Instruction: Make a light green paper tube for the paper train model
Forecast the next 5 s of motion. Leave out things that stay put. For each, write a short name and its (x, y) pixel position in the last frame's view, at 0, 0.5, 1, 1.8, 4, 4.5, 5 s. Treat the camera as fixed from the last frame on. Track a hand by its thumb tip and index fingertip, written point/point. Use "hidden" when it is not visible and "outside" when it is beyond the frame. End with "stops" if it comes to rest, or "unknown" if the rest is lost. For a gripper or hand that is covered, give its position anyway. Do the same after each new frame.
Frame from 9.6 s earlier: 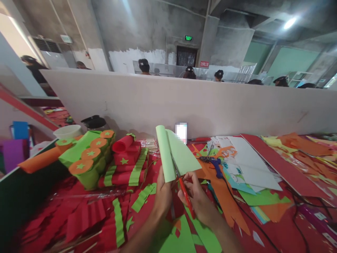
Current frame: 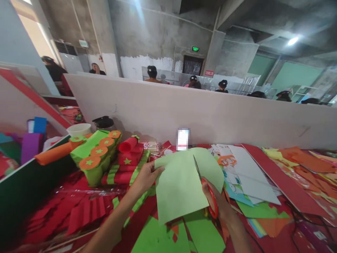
light green paper sheet: (181, 186) (179, 187) (179, 186) (178, 188) (178, 193) (178, 193) (175, 191)
left hand: (167, 167)/(168, 168) (166, 167)/(168, 167) (166, 167)/(166, 170) (166, 169)/(166, 171) (168, 171)/(168, 176) (166, 170)/(166, 176) (167, 170)/(167, 169)
right hand: (202, 184)/(199, 185) (199, 184)/(200, 192) (198, 184)/(198, 191) (197, 182)/(196, 187) (204, 185)/(198, 191) (199, 183)/(192, 184) (195, 182)/(190, 183)

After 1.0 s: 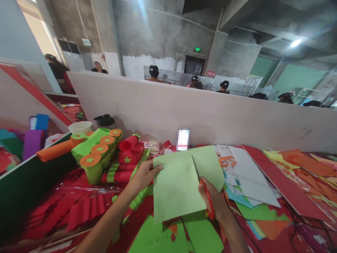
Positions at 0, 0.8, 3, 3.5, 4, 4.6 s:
light green paper sheet: (178, 186) (177, 188) (177, 193) (177, 193) (174, 190) (174, 190)
right hand: (198, 184)/(197, 191) (196, 182)/(195, 187) (203, 186)/(198, 191) (198, 183)/(191, 184) (194, 183)/(189, 183) (196, 183)/(187, 180)

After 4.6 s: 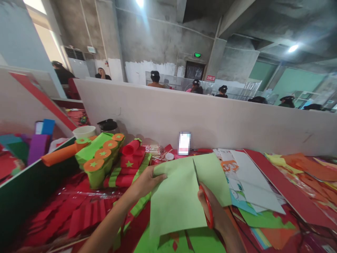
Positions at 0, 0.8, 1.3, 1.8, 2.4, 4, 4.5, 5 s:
light green paper sheet: (176, 195) (175, 198) (173, 200) (174, 199) (175, 199) (166, 235) (149, 244) (142, 241)
scissors with red and yellow handles: (201, 188) (202, 189) (201, 188) (202, 188) (203, 189) (218, 182) (235, 187) (237, 193)
small light green paper offcut: hidden hidden hidden hidden (218, 185) (207, 184) stops
left hand: (170, 176)/(170, 177) (169, 178)/(171, 176) (169, 178)/(170, 178) (170, 179)/(168, 183) (170, 182)/(169, 187) (158, 214)/(157, 219) (144, 220)/(150, 222) (143, 212)/(142, 218)
right hand: (198, 188)/(190, 185) (200, 189)/(195, 184) (196, 187)/(192, 191) unknown

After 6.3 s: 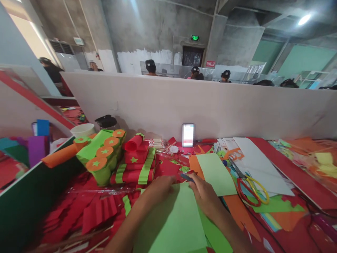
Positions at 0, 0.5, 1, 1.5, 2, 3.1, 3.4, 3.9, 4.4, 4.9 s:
light green paper sheet: (173, 219) (172, 225) (171, 225) (172, 225) (172, 226) (172, 225) (172, 226) (170, 224) stops
dark blue pen: (187, 178) (193, 182) (188, 187) (188, 186) (188, 186) (188, 185) (188, 185) (193, 183) (189, 190) (190, 191)
right hand: (191, 183)/(185, 178) (188, 181)/(188, 184) (183, 188)/(181, 187) (183, 188)/(181, 187) (183, 187)/(181, 187) (183, 187)/(182, 189) (183, 187)/(183, 190) (187, 185)/(186, 186) (184, 190)/(185, 191) (184, 191)/(185, 194)

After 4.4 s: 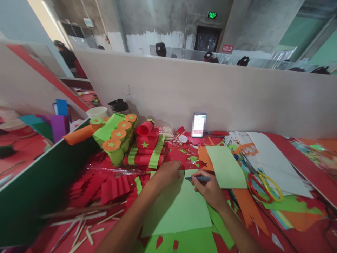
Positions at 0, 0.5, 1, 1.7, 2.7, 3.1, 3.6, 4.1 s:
light green paper sheet: (178, 204) (179, 204) (177, 205) (176, 199) (177, 199) (177, 198) stops
dark blue pen: (199, 179) (199, 179) (199, 179) (199, 177) (198, 179) (209, 172) (201, 183) (200, 183)
right hand: (193, 178)/(193, 179) (193, 179)/(194, 182) (193, 180)/(194, 185) (194, 177)/(192, 177) (193, 180)/(194, 184) (202, 172)/(201, 174) (197, 182)/(198, 184) (197, 183)/(198, 186)

